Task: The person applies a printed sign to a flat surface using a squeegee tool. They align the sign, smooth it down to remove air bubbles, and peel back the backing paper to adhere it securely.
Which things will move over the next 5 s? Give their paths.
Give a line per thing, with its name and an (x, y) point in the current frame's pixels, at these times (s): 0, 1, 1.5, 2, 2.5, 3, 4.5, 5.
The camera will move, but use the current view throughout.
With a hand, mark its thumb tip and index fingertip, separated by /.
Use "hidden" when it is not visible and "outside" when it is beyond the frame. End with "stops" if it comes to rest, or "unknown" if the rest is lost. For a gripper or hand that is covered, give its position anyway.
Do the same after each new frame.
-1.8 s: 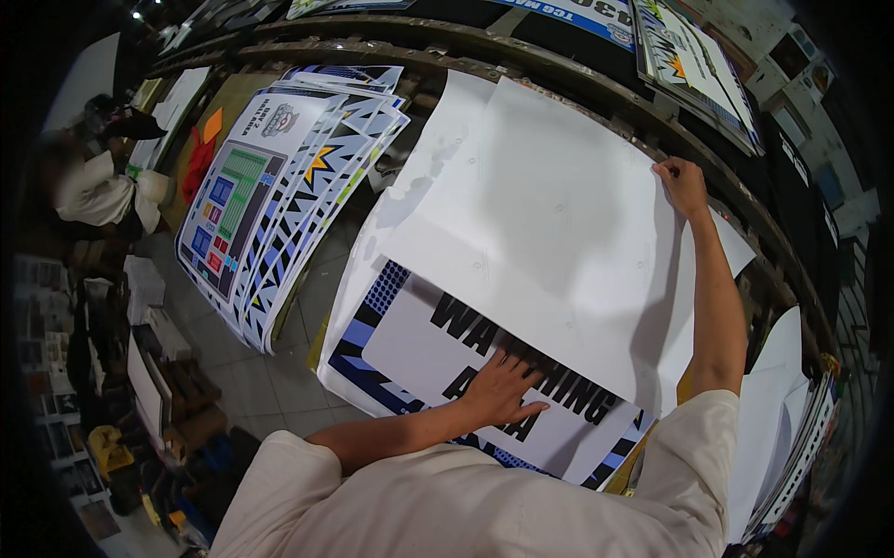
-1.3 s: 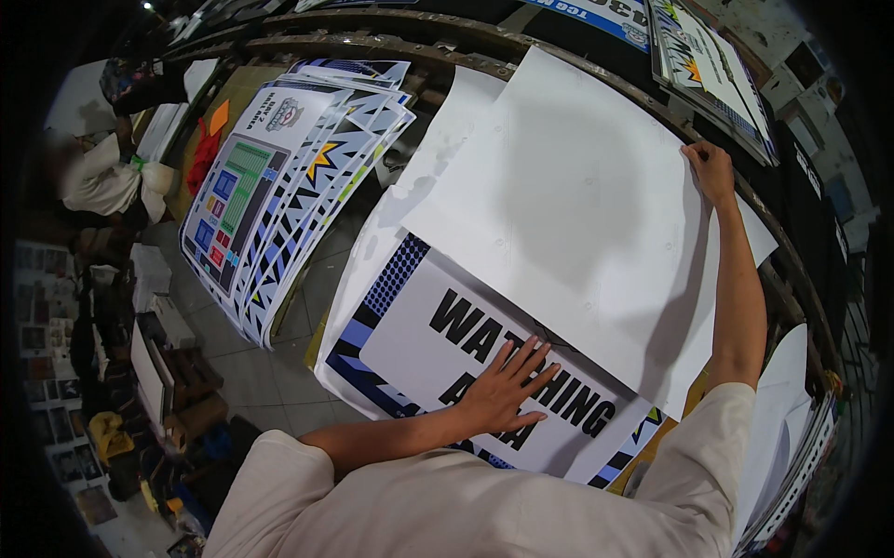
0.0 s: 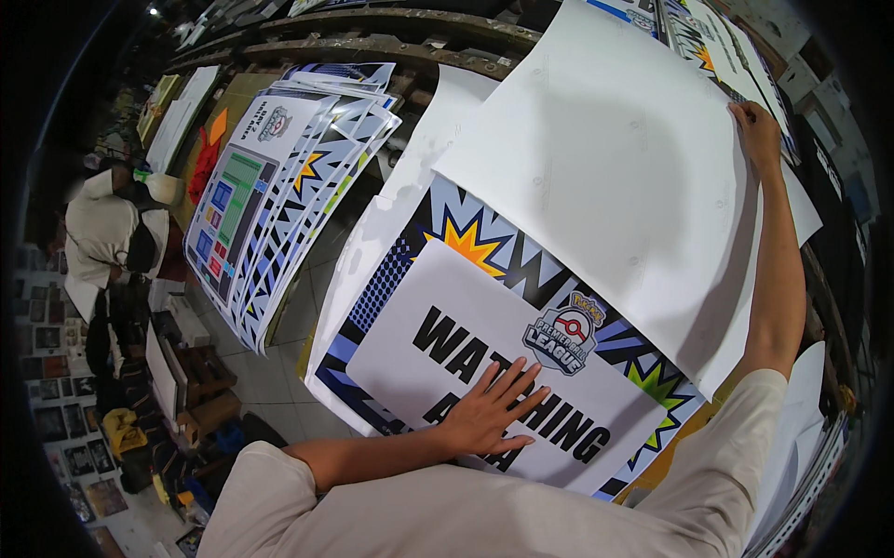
white backing paper sheet: (622, 188) hidden hidden outside outside (733, 529) stops
left hand: (532, 441)/(547, 388) (533, 429)/(547, 378) (533, 415)/(546, 367) (519, 406)/(536, 361) (518, 406)/(533, 360) (512, 405)/(528, 357) (532, 404)/(540, 360) (603, 391)/(608, 376)

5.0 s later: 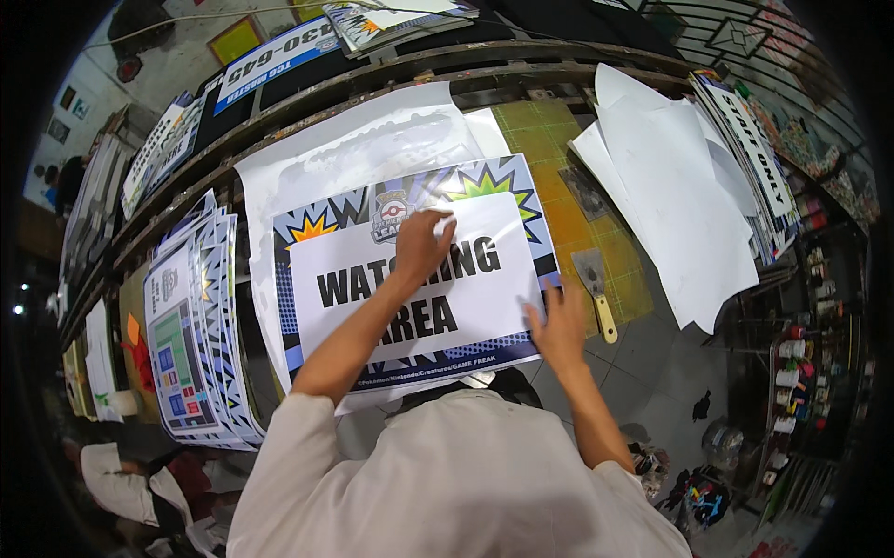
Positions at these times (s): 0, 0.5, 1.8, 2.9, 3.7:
left hand: (453, 226)/(448, 218) (478, 148)/(478, 145) (510, 140)/(496, 137) (509, 159)/(501, 156) (482, 280)/(490, 272)
right hand: (532, 305)/(551, 279) (469, 313)/(488, 279) (462, 313)/(489, 280) (460, 316)/(488, 281) (561, 309)/(588, 292)

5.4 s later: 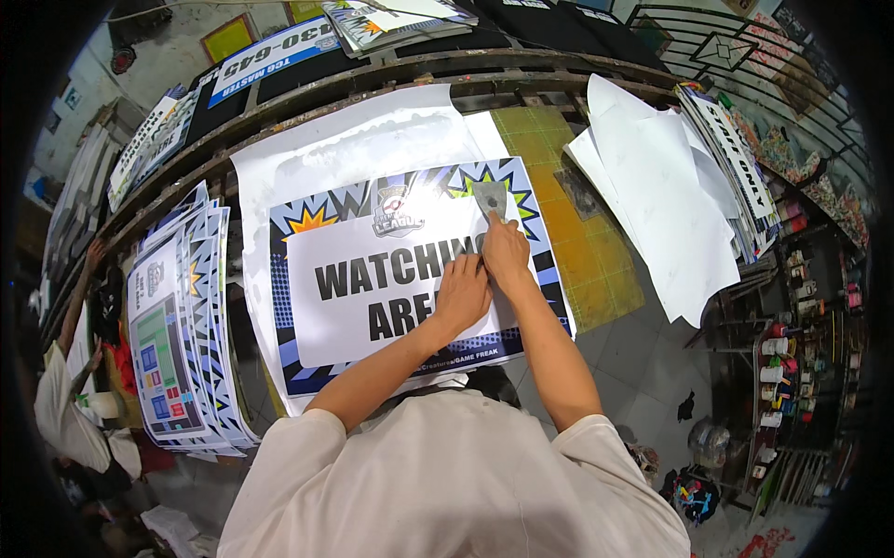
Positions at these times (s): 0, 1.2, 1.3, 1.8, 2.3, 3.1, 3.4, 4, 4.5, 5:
metal scraper with yellow handle: (494, 213) (526, 241) (525, 224) (521, 183) (549, 320) (504, 208) (501, 187) (538, 283) (508, 236) (508, 263)
left hand: (487, 290)/(483, 268) (503, 249)/(485, 207) (504, 250)/(486, 208) unknown
right hand: (493, 234)/(496, 219) (531, 265)/(530, 244) (527, 246)/(527, 226) (523, 194)/(521, 184) (557, 351)/(554, 329) (507, 226)/(507, 211) (502, 202)/(502, 194) (544, 313)/(543, 291) (519, 262)/(515, 241) (518, 291)/(514, 270)

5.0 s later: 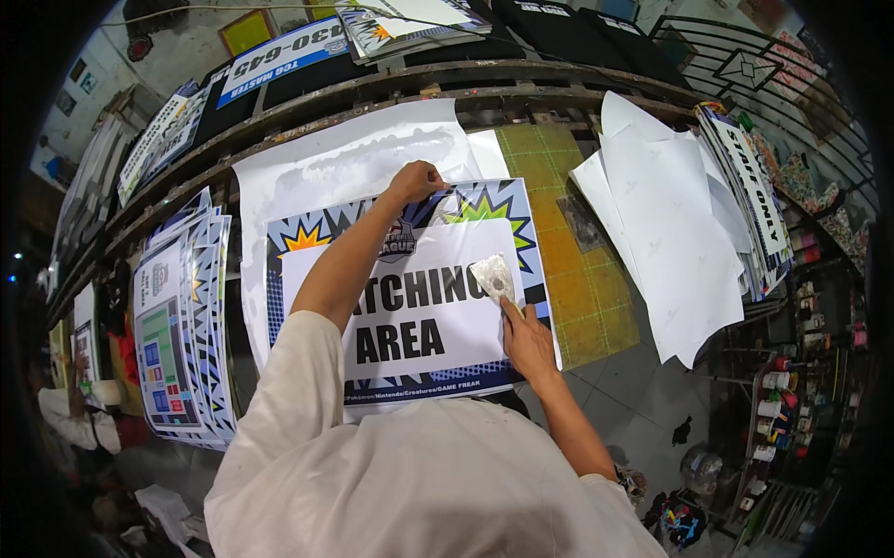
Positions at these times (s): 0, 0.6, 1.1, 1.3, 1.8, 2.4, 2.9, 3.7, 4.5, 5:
metal scraper with yellow handle: (500, 293) (501, 292) (501, 294) (501, 294) (500, 293) (504, 292) (504, 293) (505, 268) (524, 294) (516, 213)
left hand: (447, 189)/(433, 186) (450, 186)/(434, 185) (456, 185)/(443, 181) (459, 181)/(446, 177) (393, 215)/(374, 193) (272, 226)/(271, 212) (279, 221)/(275, 214) (498, 392)/(501, 350) (498, 389)/(501, 351) (497, 385)/(501, 345)

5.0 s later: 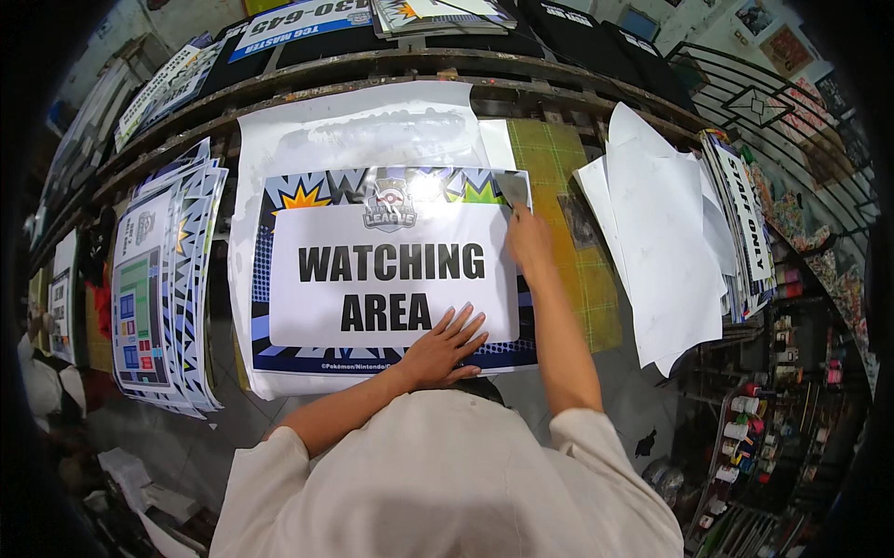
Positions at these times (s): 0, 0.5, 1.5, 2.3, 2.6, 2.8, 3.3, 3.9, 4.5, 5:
metal scraper with yellow handle: (517, 202) (520, 212) (479, 260) (482, 252) (479, 244) (467, 207) (504, 308) (447, 253) (425, 198) (467, 279)
left hand: (479, 370)/(488, 331) (479, 375)/(487, 333) (472, 361)/(467, 316) (473, 360)/(466, 318) (468, 354)/(464, 312) (468, 354)/(464, 312) (467, 348)/(461, 309) (441, 342)/(427, 302) (443, 342)/(427, 301) (399, 249)/(397, 243)
right hand: (516, 215)/(516, 202) (519, 232)/(520, 220) (489, 284)/(484, 265) (488, 276)/(485, 252) (484, 271)/(482, 250) (470, 227)/(468, 210) (516, 333)/(511, 314) (457, 277)/(453, 258) (425, 210)/(426, 199) (471, 300)/(471, 284)

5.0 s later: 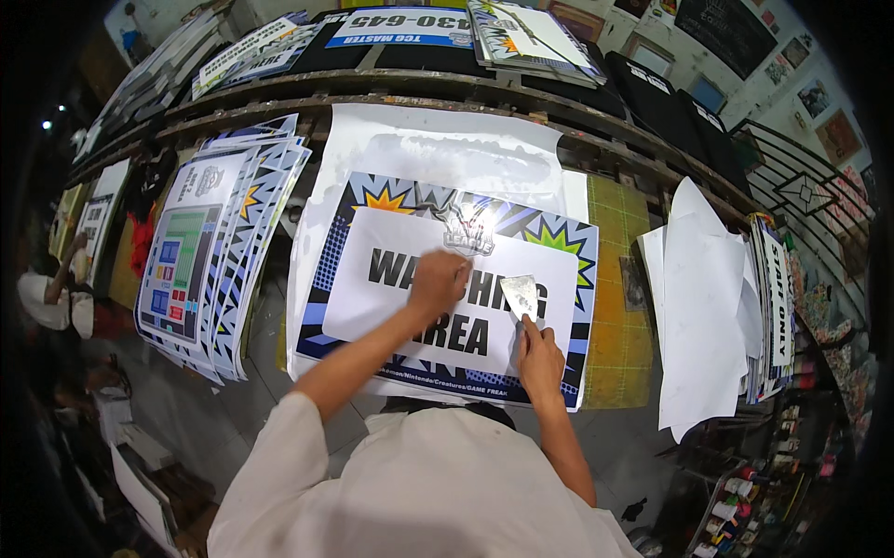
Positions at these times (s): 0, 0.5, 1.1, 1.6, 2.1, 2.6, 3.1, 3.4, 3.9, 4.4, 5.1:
metal scraper with yellow handle: (525, 314) (515, 297) (509, 277) (491, 224) (523, 328) (512, 287) (471, 254) (454, 242) (510, 298) (475, 228) (483, 228)
left hand: (467, 272)/(466, 266) (470, 197)/(463, 193) (472, 198)/(465, 193) (464, 169)/(464, 165) (348, 182)/(342, 172) (446, 349)/(449, 333) (447, 351)/(449, 334) (447, 348)/(449, 330) (333, 206)/(323, 197) (346, 193)/(330, 180) (353, 175)/(343, 182)
right hand: (525, 335)/(527, 320) (517, 321)/(518, 303) (513, 299)/(513, 283) (498, 243)/(496, 230) (536, 352)/(530, 334) (529, 308)/(520, 293) (488, 274)/(480, 262) (468, 259)/(461, 248) (519, 322)/(515, 303) (488, 242)/(482, 234) (500, 244)/(494, 234)

